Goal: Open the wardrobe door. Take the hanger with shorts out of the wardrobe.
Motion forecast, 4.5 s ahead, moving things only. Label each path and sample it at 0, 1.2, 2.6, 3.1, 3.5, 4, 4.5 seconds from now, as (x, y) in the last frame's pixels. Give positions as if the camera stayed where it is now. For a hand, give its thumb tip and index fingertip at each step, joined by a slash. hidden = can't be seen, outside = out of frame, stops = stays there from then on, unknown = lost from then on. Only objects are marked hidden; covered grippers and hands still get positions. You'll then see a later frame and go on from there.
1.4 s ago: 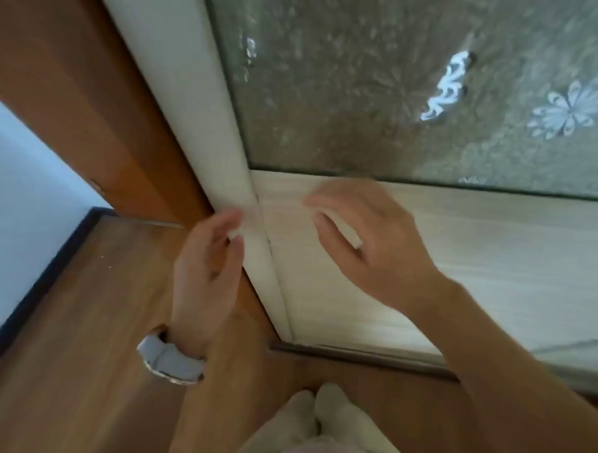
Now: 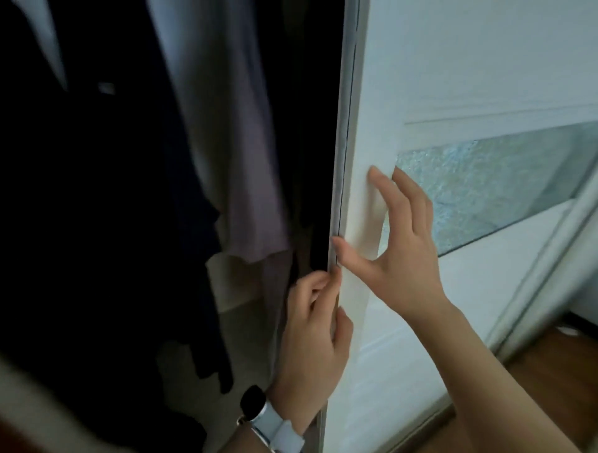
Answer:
white sliding wardrobe door with glass strip: (495, 187) (597, 141) hidden hidden hidden hidden hidden
navy shorts on purple hanger: (294, 103) (294, 103) (315, 75) (237, 120) (158, 303) hidden hidden
gray-purple T-shirt on blue hanger: (257, 177) hidden (210, 74) (127, 172) (134, 208) hidden hidden
left hand: (344, 306)/(345, 262) (491, 224)/(482, 208) outside outside (183, 119)/(190, 127) unknown
right hand: (334, 231)/(374, 169) (488, 185)/(522, 136) outside outside (183, 105)/(163, 126) unknown

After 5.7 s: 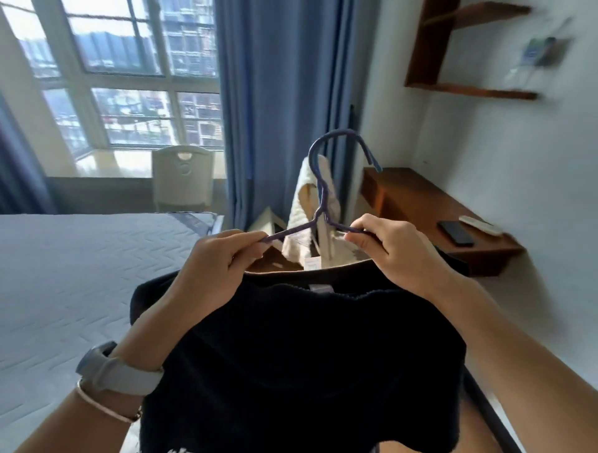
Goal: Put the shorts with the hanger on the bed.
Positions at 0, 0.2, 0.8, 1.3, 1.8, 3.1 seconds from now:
navy shorts on purple hanger: (304, 364) (261, 288) (218, 197) (173, 163) (140, 163) (129, 213)
gray-purple T-shirt on blue hanger: (327, 276) (284, 235) (245, 230) (205, 184) (173, 179) (180, 227)
left hand: (259, 244)/(267, 233) (226, 206)/(231, 199) (173, 155)/(172, 152) (123, 120)/(117, 115) (89, 138)/(83, 137) (178, 252)/(176, 255)
right hand: (344, 232)/(346, 234) (292, 198)/(291, 199) (232, 148)/(227, 151) (170, 107)/(166, 111) (124, 124)/(122, 129) (168, 221)/(172, 222)

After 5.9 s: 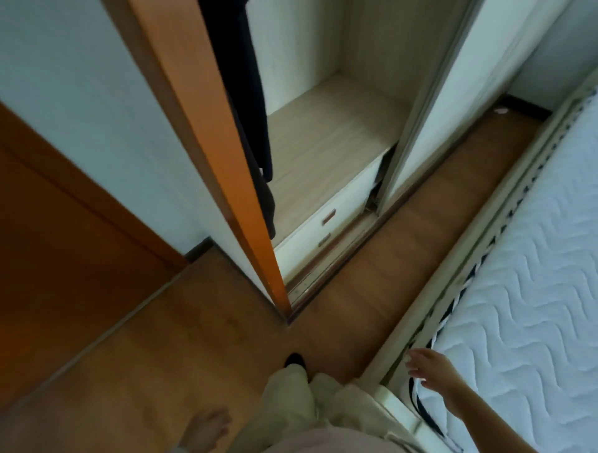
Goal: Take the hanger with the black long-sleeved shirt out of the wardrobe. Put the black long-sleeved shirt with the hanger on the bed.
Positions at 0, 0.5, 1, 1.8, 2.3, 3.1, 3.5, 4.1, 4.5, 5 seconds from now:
black Li-Ning shirt and dark garment on paired hangers: (243, 93) (243, 93) (243, 93) (243, 93) outside outside outside (327, 373) outside hidden
right hand: (411, 359)/(405, 360) (424, 334)/(420, 338) (428, 184)/(424, 189) unknown

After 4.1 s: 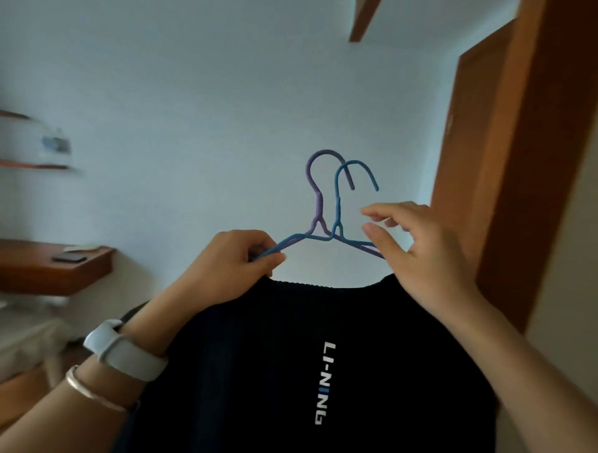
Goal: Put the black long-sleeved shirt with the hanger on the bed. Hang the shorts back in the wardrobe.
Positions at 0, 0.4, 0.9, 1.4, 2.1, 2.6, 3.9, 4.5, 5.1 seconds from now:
black Li-Ning shirt and dark garment on paired hangers: (308, 374) (246, 343) (212, 322) (157, 304) outside outside hidden hidden hidden
left hand: (285, 253)/(282, 265) (218, 237)/(217, 240) (197, 232)/(200, 231) (166, 214)/(153, 222) outside outside unknown
right hand: (360, 225)/(355, 211) (263, 229)/(250, 220) (222, 222)/(228, 229) (183, 205)/(181, 214) outside outside unknown

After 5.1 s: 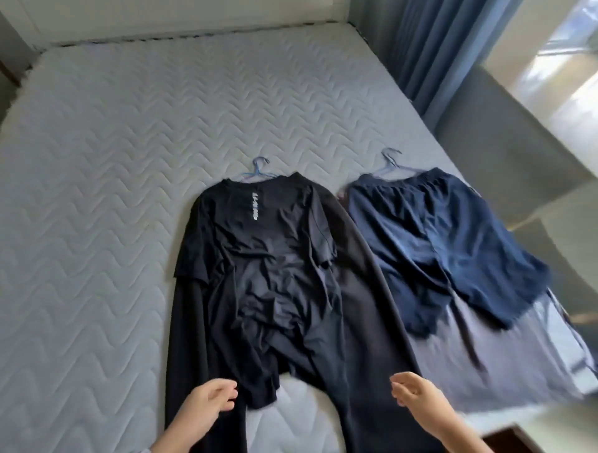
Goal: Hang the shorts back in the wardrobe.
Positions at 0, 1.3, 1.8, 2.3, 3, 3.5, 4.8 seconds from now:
navy shorts on purple hanger: (439, 243) (439, 243) (439, 243) (439, 243) (410, 223) (479, 217) hidden
left hand: (231, 391)/(239, 392) outside (445, 392)/(439, 389) (409, 214)/(393, 204) (398, 213)/(383, 210) (470, 178)/(472, 168) unknown
right hand: (391, 389)/(386, 386) outside outside (456, 199)/(451, 200) (406, 160)/(405, 165) (484, 159)/(483, 171) unknown

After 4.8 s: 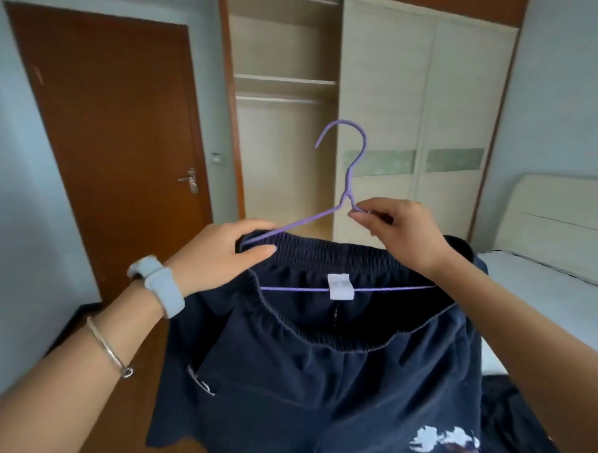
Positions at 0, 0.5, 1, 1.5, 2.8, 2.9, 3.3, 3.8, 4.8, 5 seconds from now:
navy shorts on purple hanger: (327, 364) (231, 281) (219, 233) (213, 209) (277, 170) (277, 166) (276, 151) (266, 138) (257, 156) (256, 159)
left hand: (277, 239)/(286, 224) (178, 186)/(186, 194) (214, 172)/(215, 181) (220, 167)/(221, 174) (287, 146)/(286, 149) (285, 143)/(286, 145) (278, 124)/(278, 125) (259, 104)/(261, 108) (261, 162)/(259, 155) (266, 179)/(263, 177)
right hand: (352, 213)/(354, 219) (240, 186)/(239, 191) (250, 174)/(257, 174) (258, 176)/(259, 178) (285, 149)/(290, 152) (281, 146)/(288, 145) (277, 134)/(277, 137) (265, 115)/(263, 117) (259, 152)/(257, 152) (261, 167)/(263, 169)

